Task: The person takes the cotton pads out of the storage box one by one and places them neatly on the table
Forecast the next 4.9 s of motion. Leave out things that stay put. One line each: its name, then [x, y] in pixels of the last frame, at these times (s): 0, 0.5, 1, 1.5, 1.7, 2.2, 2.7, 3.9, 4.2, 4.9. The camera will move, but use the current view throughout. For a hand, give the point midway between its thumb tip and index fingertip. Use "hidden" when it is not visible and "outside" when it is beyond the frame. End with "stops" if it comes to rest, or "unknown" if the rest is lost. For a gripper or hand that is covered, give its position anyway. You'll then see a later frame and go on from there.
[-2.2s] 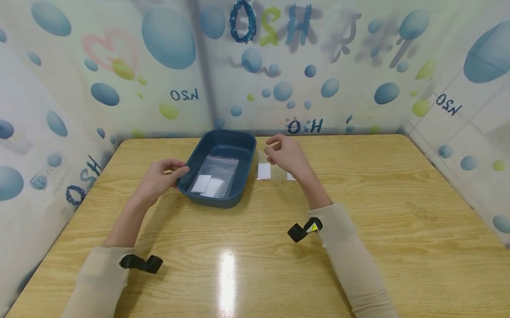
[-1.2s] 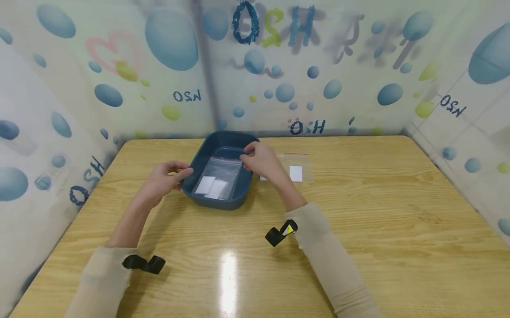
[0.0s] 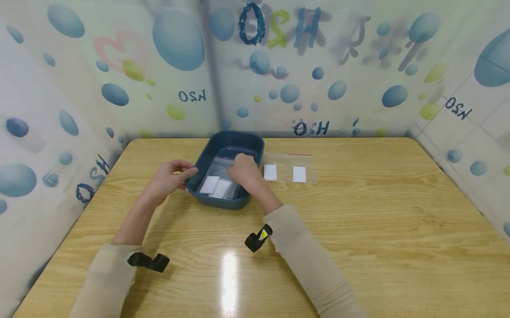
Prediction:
clear zip bag with white cotton pad: [219, 177] [219, 177] [220, 175] [220, 171] [221, 173] [221, 175] [221, 174] [236, 164] [247, 161] [268, 157]
right hand: [230, 171] [228, 173] [233, 169] [233, 162] [231, 162] [230, 161] [226, 155] [239, 143] [249, 140] [271, 137]

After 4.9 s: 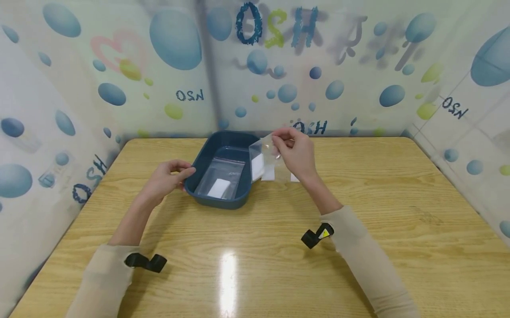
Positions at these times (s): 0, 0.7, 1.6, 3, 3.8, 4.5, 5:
clear zip bag with white cotton pad: [265, 156] [292, 151] [309, 147] [332, 161] [334, 165] [333, 168] [332, 169]
right hand: [268, 136] [296, 131] [316, 129] [336, 143] [340, 153] [340, 161] [340, 161]

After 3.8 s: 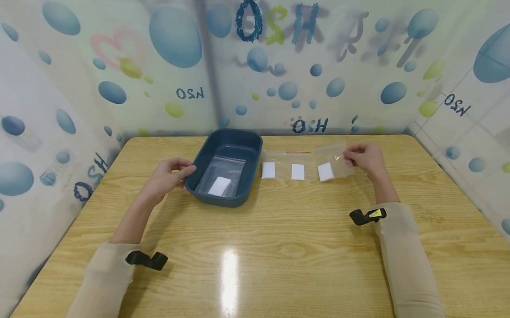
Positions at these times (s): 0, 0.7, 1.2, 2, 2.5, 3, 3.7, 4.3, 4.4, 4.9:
right hand: [341, 151] [340, 159] [341, 159] [344, 152] [336, 144] [326, 139] [306, 138] [290, 139] [287, 138] [271, 139]

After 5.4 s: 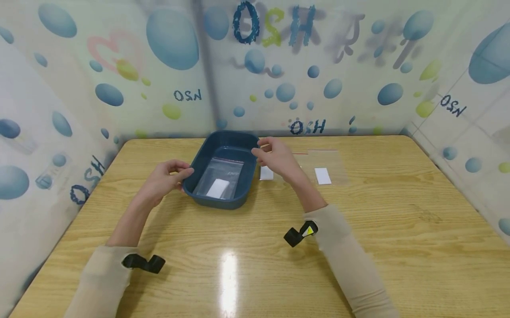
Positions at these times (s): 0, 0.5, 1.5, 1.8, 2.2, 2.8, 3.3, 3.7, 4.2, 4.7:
right hand: [251, 147] [239, 155] [227, 171] [225, 174] [223, 176] [225, 176] [227, 172] [221, 168] [218, 161] [222, 156]

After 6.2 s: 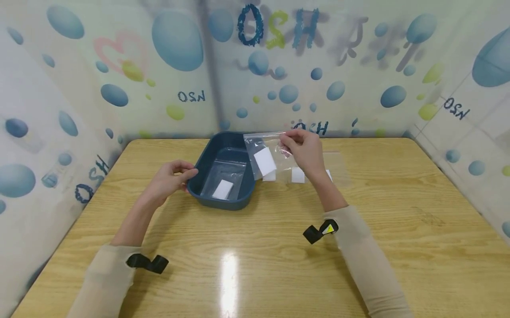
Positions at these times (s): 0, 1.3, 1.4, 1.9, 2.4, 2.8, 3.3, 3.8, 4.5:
clear zip bag with white cotton pad: [269, 155] [321, 141] [326, 142] [340, 143] [353, 149] [360, 158] [366, 166] stops
right hand: [276, 137] [331, 123] [335, 123] [352, 126] [363, 133] [367, 140] [371, 148] [375, 155] [377, 160]

